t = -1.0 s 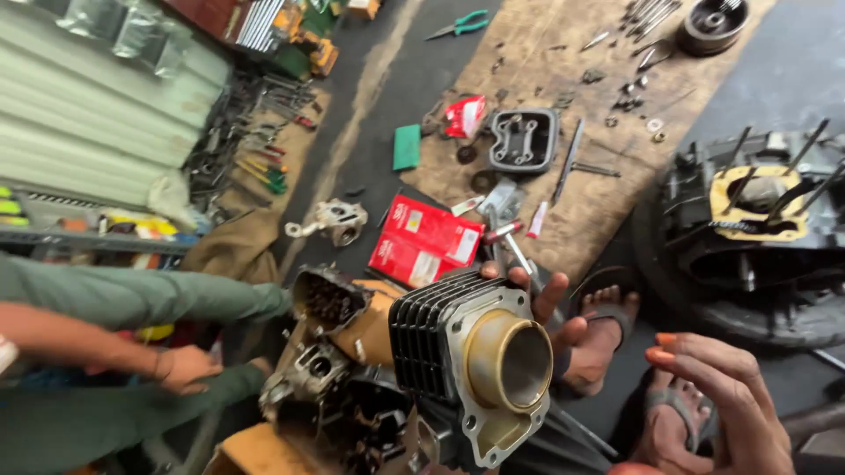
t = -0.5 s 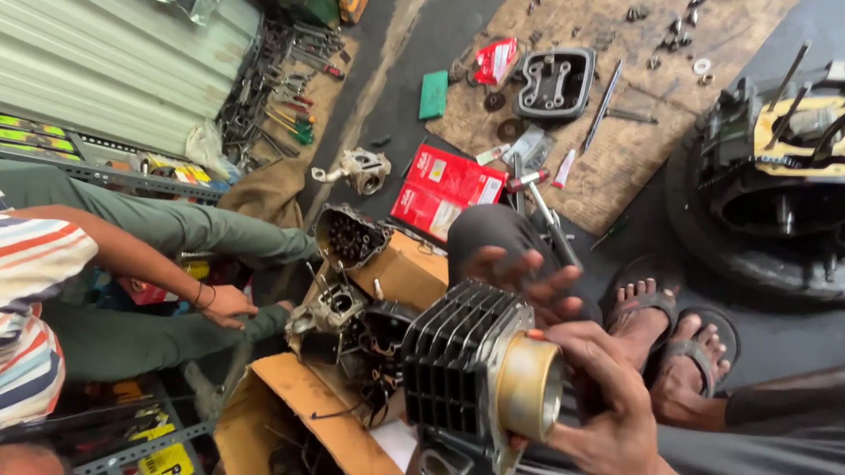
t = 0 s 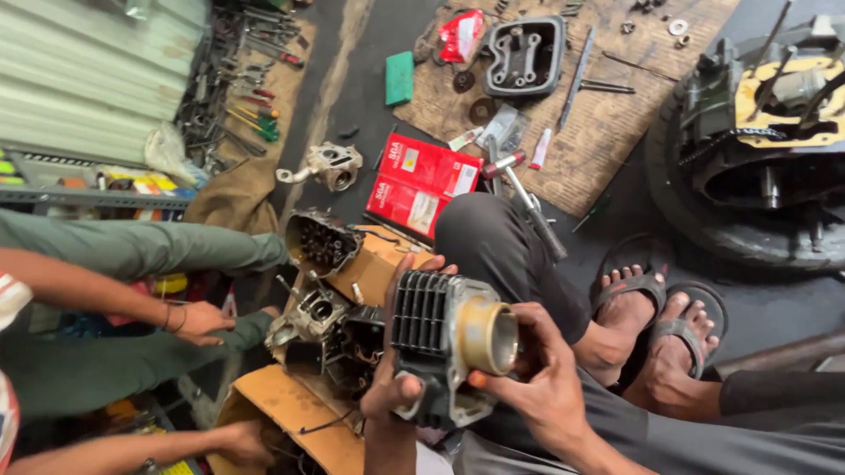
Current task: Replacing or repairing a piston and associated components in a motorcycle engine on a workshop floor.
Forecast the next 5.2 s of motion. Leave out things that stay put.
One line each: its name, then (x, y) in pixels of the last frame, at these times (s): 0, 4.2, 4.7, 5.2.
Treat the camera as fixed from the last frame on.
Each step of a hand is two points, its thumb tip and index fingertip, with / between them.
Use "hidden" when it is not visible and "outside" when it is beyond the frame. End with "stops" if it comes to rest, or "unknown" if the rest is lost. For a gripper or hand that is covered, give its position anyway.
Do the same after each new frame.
black finned cylinder block: (446, 343) (391, 358) (417, 388) (398, 417)
dark grey rag: hidden (536, 291) (653, 329) (634, 429)
left hand: (380, 346)/(424, 289) (400, 392)/(446, 345) (362, 400)/(396, 316) (340, 453)/(365, 331)
right hand: (471, 381)/(498, 319) (566, 299)/(548, 279) (639, 305)/(643, 299) (630, 420)/(609, 387)

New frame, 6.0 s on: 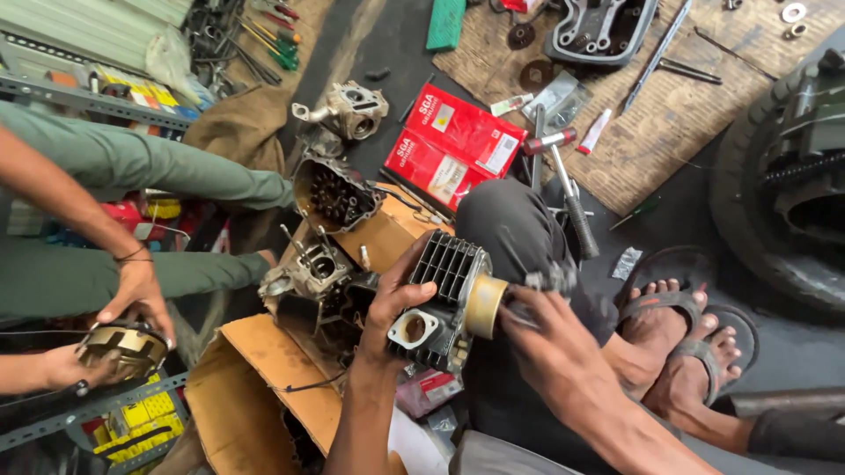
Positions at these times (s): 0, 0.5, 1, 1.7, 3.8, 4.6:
black finned cylinder block: (445, 301) (438, 295) (439, 290) (418, 288) (572, 168) (655, 162)
dark grey rag: (539, 297) (591, 362) (573, 322) (582, 383) (837, 443) (840, 367)
left hand: (426, 289)/(440, 234) (409, 285)/(430, 231) (410, 269)/(436, 227) (384, 248)/(424, 243) (561, 152)/(545, 86) (670, 167)/(648, 106)
right hand: (526, 346)/(513, 309) (588, 381)/(573, 346) (558, 322)/(560, 281) (567, 375)/(568, 351) outside/(779, 436) outside

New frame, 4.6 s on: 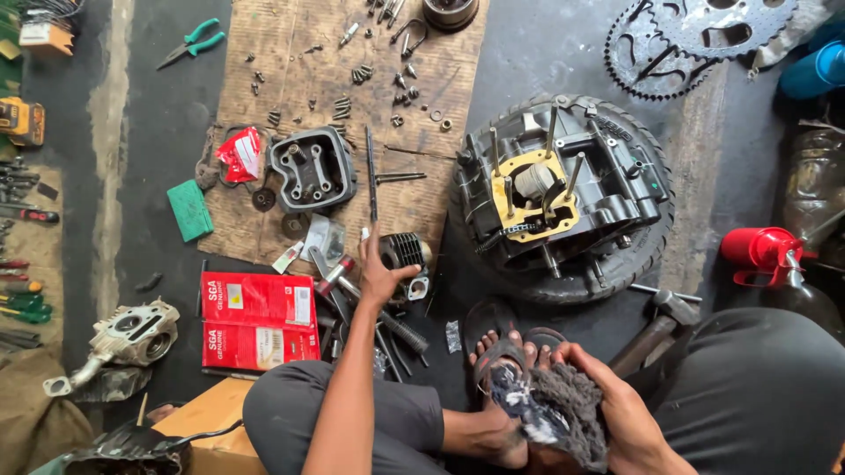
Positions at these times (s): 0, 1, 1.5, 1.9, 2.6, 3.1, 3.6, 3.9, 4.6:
dark grey rag: (565, 412) (528, 389) outside (532, 435) hidden hidden hidden hidden hidden
silver piston: (533, 181) (533, 181) (533, 181) (533, 181) (533, 181) (528, 175) (560, 179) (561, 173) (561, 183)
left hand: (416, 263)/(374, 223) outside (437, 450)/(455, 395) (468, 394)/(474, 354) (481, 167)/(498, 168) (492, 186)/(511, 183) (519, 213)/(535, 204) (523, 203)/(543, 191) (564, 212)/(567, 192)
right hand: (581, 350)/(557, 357) (542, 330)/(517, 319) outside (562, 458)/(557, 434) (597, 162)/(592, 167) (556, 179)/(547, 168) (568, 181)/(568, 155) (571, 176)/(571, 160) (562, 178)/(558, 164)

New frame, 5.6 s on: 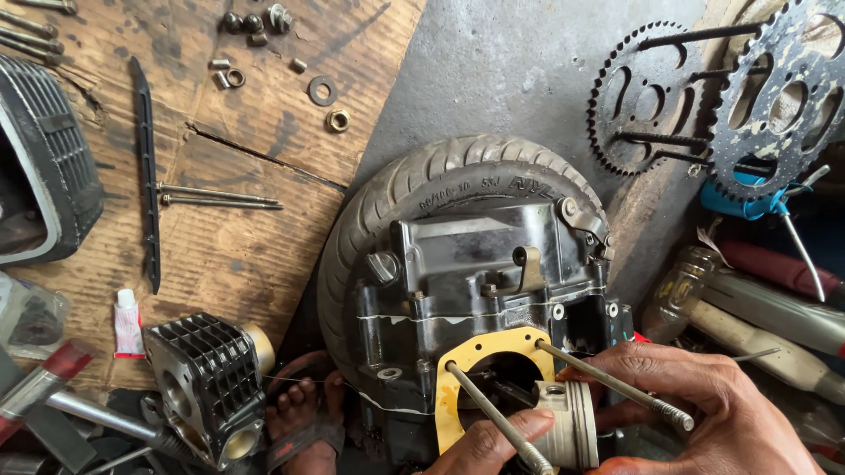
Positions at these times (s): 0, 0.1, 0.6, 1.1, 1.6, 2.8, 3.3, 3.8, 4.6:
silver piston: (565, 424) (563, 428) (568, 438) (566, 429) (575, 436) (548, 463) outside (538, 465) outside
left hand: (522, 454)/(545, 431) (526, 437)/(553, 423) outside/(571, 439) (527, 469)/(563, 441) (525, 468)/(559, 453) outside/(512, 468) outside outside outside
right hand: (603, 468)/(600, 378) (607, 461)/(610, 371) outside/(586, 393) (609, 470)/(582, 389) (620, 473)/(591, 391) (725, 474)/(725, 448) (630, 435)/(600, 412) (580, 473)/(550, 474) outside

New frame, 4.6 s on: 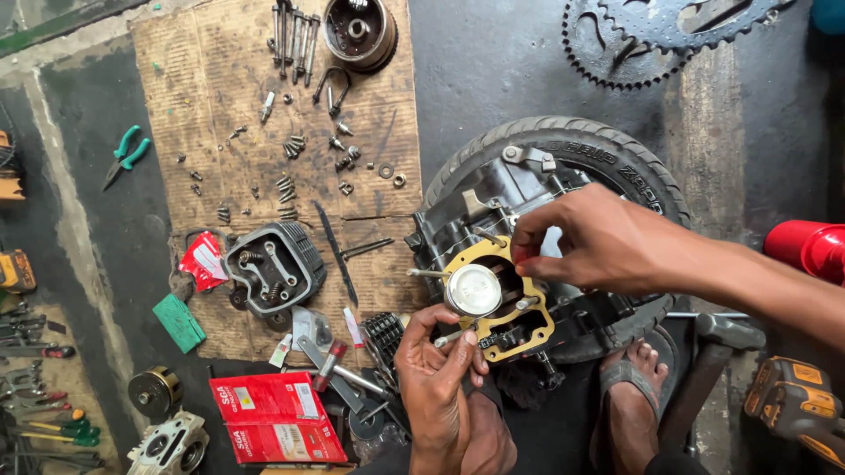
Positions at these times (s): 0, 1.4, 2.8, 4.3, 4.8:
silver piston: (473, 290) (491, 295) stops
left hand: (471, 334)/(456, 319) (486, 339)/(465, 300) (494, 347)/(483, 317) (487, 351)/(480, 296) (449, 351)/(446, 286)
right hand: (519, 280)/(518, 272) (532, 270)/(535, 249) (523, 327)/(505, 315) (494, 325)/(499, 296) (507, 301)/(516, 286)

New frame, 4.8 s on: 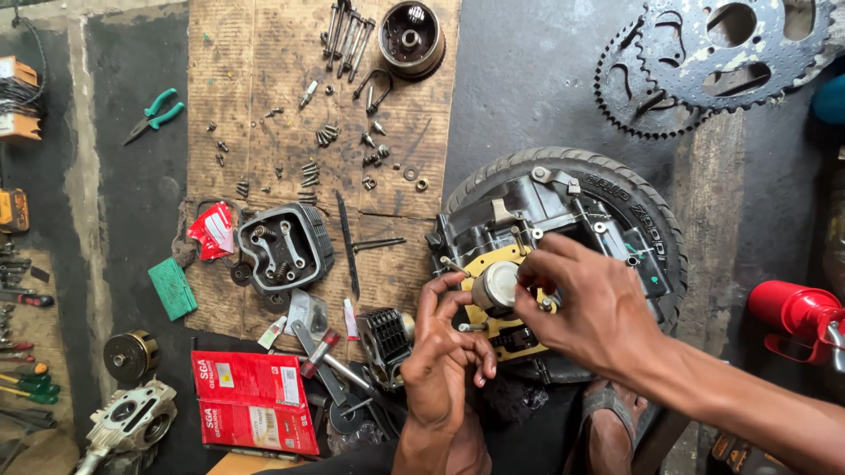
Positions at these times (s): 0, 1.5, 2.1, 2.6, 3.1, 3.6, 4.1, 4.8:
left hand: (459, 332)/(458, 276) (479, 298)/(489, 288) (479, 297)/(489, 286) (475, 294)/(488, 285) (478, 295)/(489, 286) (485, 296)/(491, 281) (470, 301)/(484, 293) (477, 314)/(483, 308)
right hand: (518, 294)/(526, 283) (530, 317)/(516, 302) (516, 329)/(506, 302) (515, 321)/(505, 303) (515, 294)/(508, 278) (514, 296)/(503, 281) (532, 303)/(520, 289) (527, 305)/(521, 275)

